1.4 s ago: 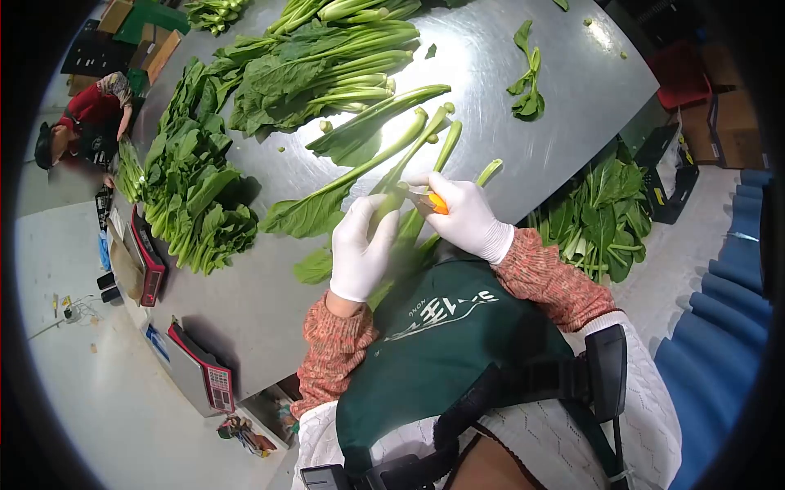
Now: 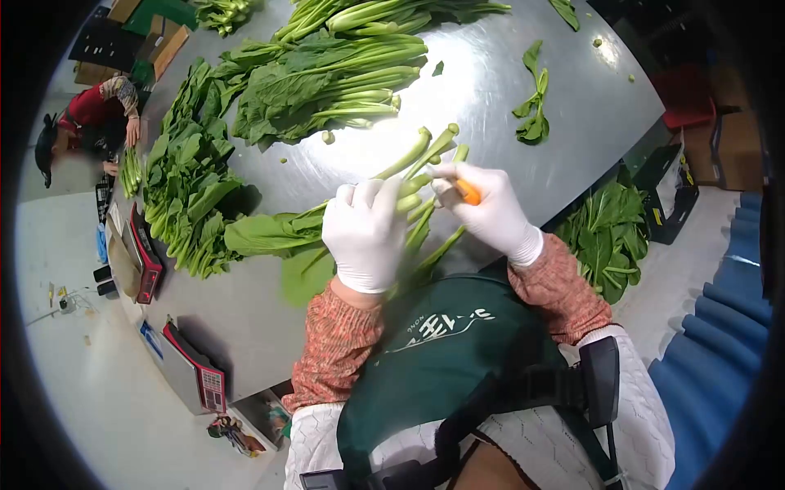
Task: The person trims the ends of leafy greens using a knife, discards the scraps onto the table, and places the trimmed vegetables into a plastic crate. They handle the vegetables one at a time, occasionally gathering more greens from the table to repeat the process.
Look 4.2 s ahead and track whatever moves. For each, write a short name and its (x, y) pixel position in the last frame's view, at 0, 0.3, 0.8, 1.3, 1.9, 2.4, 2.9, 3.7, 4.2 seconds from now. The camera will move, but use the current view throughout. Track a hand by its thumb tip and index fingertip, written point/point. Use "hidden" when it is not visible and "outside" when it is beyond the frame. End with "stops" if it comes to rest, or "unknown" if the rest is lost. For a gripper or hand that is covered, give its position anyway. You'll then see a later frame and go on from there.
orange-handled knife: (461, 187) (448, 197) (469, 139) (409, 81) (480, 100) (436, 171) (423, 182) (482, 157) (474, 165)
bunch of leafy greens: (321, 224) (350, 225) (356, 237) (345, 229) (367, 246) (382, 259) (376, 250) (286, 249) (248, 240)
thick leafy green stalk: hidden hidden (335, 96) (343, 90) (368, 142) (380, 185) (369, 201) hidden hidden
left hand: (392, 210)/(398, 177) (403, 215)/(409, 193) (343, 209)/(330, 197) (334, 198)/(324, 197) (352, 199)/(345, 172) (366, 210)/(356, 191) (380, 215)/(364, 183) (216, 231)/(190, 212) (159, 308)/(165, 282)
right hand: (439, 190)/(429, 170) (439, 198)/(436, 187) (446, 152)/(444, 162) (403, 96)/(409, 91) (442, 130)/(432, 108) (418, 169)/(422, 151) (392, 202)/(380, 169) (471, 166)/(464, 152) (464, 174)/(453, 161)

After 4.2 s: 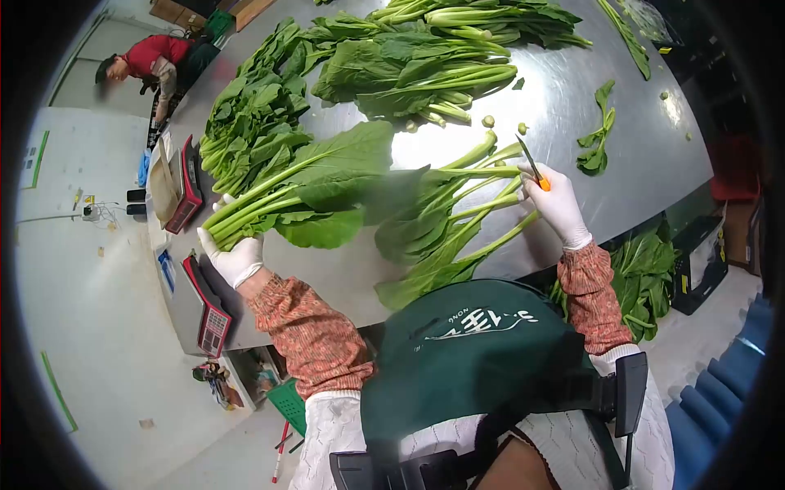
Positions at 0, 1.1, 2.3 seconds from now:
orange-handled knife: (537, 175) (453, 159) (536, 117)
bunch of leafy greens: (307, 190) (381, 189) (441, 195)
left hand: (196, 228)/(210, 206) (359, 161)/(343, 135) (427, 165)/(437, 123)
right hand: (527, 181)/(519, 168) (427, 178)/(436, 162) (511, 119)/(505, 107)

